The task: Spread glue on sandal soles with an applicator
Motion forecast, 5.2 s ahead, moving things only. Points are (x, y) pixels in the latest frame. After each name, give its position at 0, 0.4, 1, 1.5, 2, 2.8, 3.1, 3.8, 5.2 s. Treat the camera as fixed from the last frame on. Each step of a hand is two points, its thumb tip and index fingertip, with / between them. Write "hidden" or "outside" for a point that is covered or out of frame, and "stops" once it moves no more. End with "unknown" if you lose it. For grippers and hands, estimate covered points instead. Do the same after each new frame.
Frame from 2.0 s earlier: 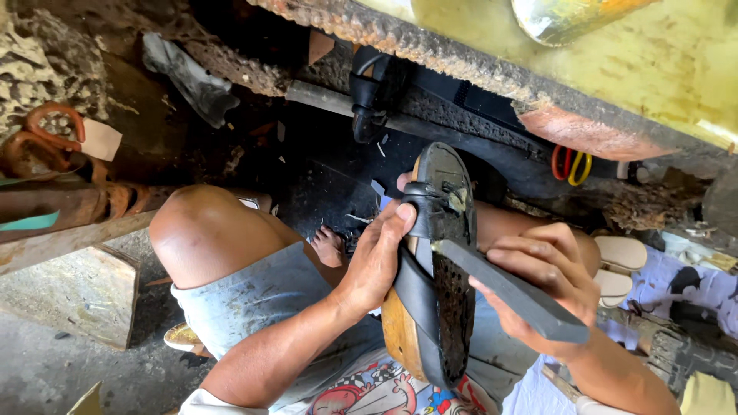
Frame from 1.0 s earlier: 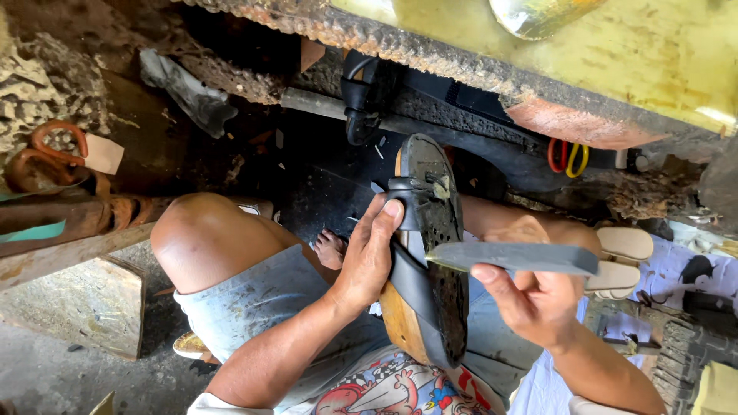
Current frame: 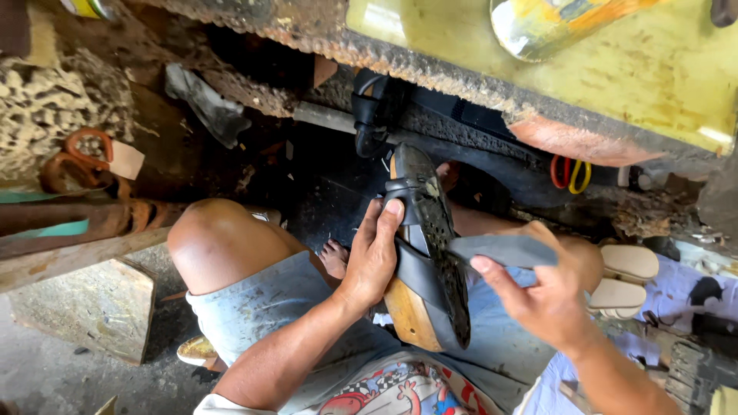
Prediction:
black sandal on a wooden last: (424, 250) (418, 255) (426, 269) (434, 278) (433, 281) (433, 275) (443, 270) (440, 280) (433, 268)
gray rubber strip glue applicator: (503, 250) outside (624, 109) (499, 257) (497, 251) (489, 248) (513, 216) (501, 279) (493, 237)
left hand: (393, 206)/(403, 217) (377, 194)/(418, 200) (384, 197)/(426, 205) (395, 208)/(433, 215) (397, 210)/(434, 225) (396, 209)/(428, 214) (406, 205)/(434, 217) (398, 215)/(424, 227) (392, 221)/(408, 242)
right hand: (484, 260)/(488, 250) outside (588, 132)/(625, 177) (460, 256)/(477, 234) (463, 241)/(478, 217) (455, 239)/(477, 220) (465, 222)/(481, 205) (465, 264)/(471, 247) (458, 238)/(478, 229)

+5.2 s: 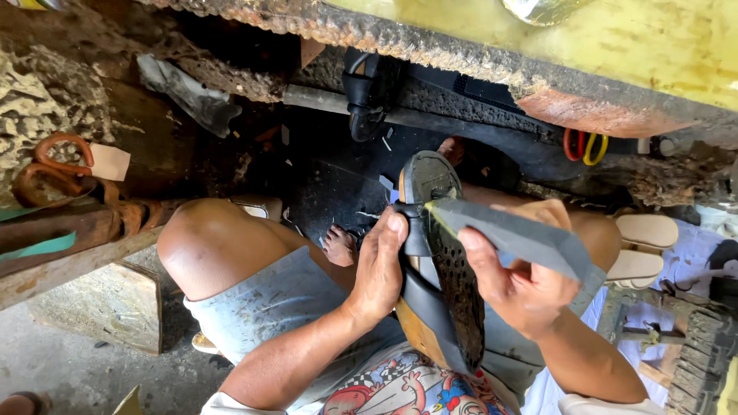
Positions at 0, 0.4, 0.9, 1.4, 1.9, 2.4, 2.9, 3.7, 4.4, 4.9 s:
black sandal on a wooden last: (442, 265) (442, 261) (440, 258) (441, 262) (443, 266) (463, 251) (464, 247) (464, 269) (433, 272) (435, 271)
gray rubber strip glue applicator: (507, 236) (520, 236) (511, 234) (488, 255) (503, 275) (541, 237) (522, 263) outside (586, 147) (508, 255)
left hand: (396, 217)/(414, 237) (403, 231)/(425, 219) (396, 192)/(426, 211) (399, 192)/(425, 216) (402, 193)/(423, 222) (409, 220)/(436, 187) (422, 225)/(444, 196) (410, 231)/(439, 210) (383, 210)/(427, 197) (394, 211)/(429, 221)
right hand: (468, 238)/(490, 227) (476, 239)/(506, 246) (481, 221)/(496, 207) (476, 255)/(471, 222) (470, 254)/(478, 236) (509, 238)/(515, 236) (485, 249)/(501, 235) (694, 46)/outside (551, 160)/(578, 201) (482, 247)/(486, 221)

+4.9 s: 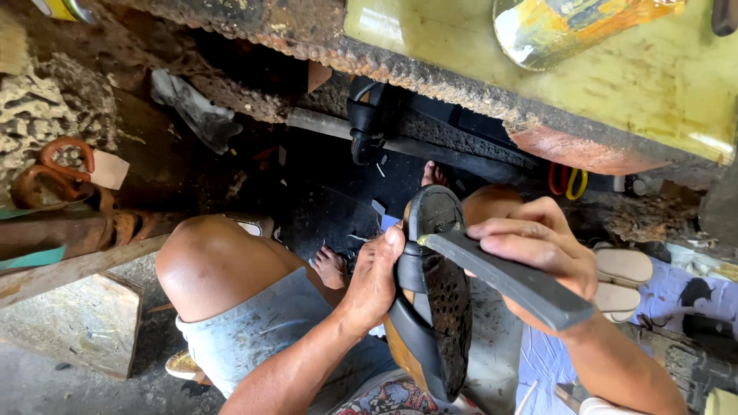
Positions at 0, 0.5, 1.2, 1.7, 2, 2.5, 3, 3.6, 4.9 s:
black sandal on a wooden last: (434, 294) (431, 294) (438, 302) (442, 295) (454, 279) (460, 277) (464, 316) (453, 338) (461, 296)
gray rubber strip glue applicator: (507, 278) (504, 282) (500, 271) (499, 267) (517, 260) (513, 263) (528, 303) (505, 328) hidden
left hand: (397, 233)/(428, 245) (397, 233)/(434, 236) (392, 239)/(431, 226) (392, 238)/(427, 232) (407, 247)/(422, 210) (412, 246)/(431, 208) (460, 370)/(453, 254) (458, 381)/(447, 296) (472, 362)/(426, 232)
right hand: (483, 270)/(486, 246) (493, 276)/(484, 250) (480, 271)/(477, 245) (476, 270)/(483, 243) (481, 257)/(493, 235) (481, 250)/(487, 242) (503, 305)/(504, 282) (467, 326)/(473, 304) unknown

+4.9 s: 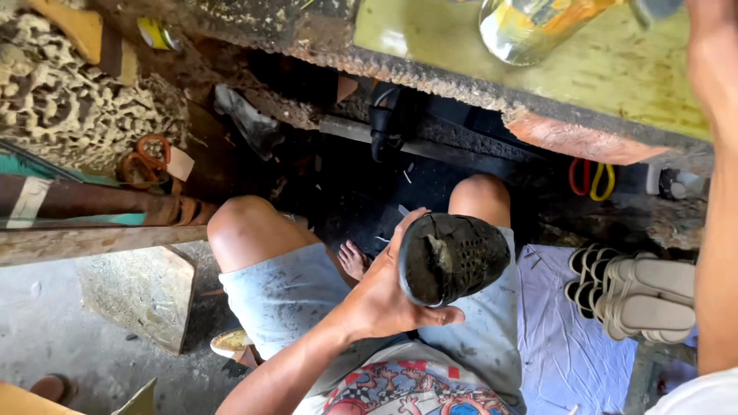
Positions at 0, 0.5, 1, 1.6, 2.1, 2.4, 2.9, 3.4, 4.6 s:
black sandal on a wooden last: (452, 259) (456, 253) (464, 260) (450, 246) (425, 288) (427, 280) (434, 253) (432, 253) (419, 248)
gray rubber strip glue applicator: hidden (514, 275) (523, 294) (698, 56) outside (642, 35) (471, 289) (465, 288) (459, 293)
left hand: (459, 315)/(424, 206) (472, 314)/(435, 207) (475, 326)/(445, 214) (393, 258)/(413, 200) (398, 224)/(436, 244) (416, 230)/(445, 253) (419, 212)/(434, 220) (415, 214)/(432, 222) (409, 219)/(426, 228)

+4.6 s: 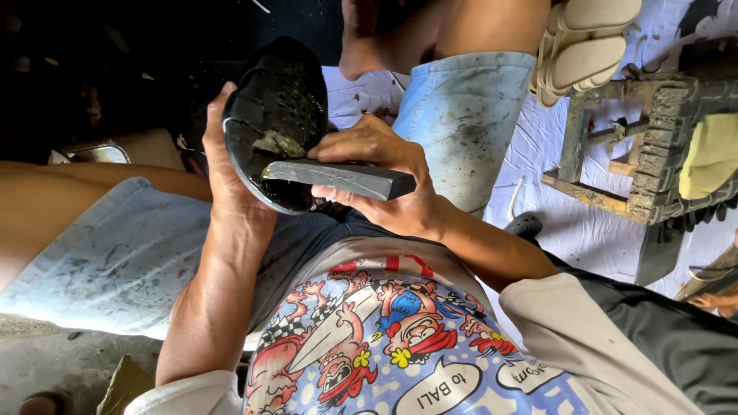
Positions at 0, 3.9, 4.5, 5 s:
black sandal on a wooden last: (274, 124) (332, 107) (338, 166) (323, 159)
gray rubber strip glue applicator: (339, 178) (404, 161) (402, 173) (391, 190)
left hand: (231, 87)/(270, 88) (305, 85)/(329, 96) (302, 136)/(339, 125) (305, 148)/(292, 113)
right hand: (310, 190)/(314, 157) (391, 177)/(428, 194) (390, 192)/(391, 183) (377, 214)/(391, 199)

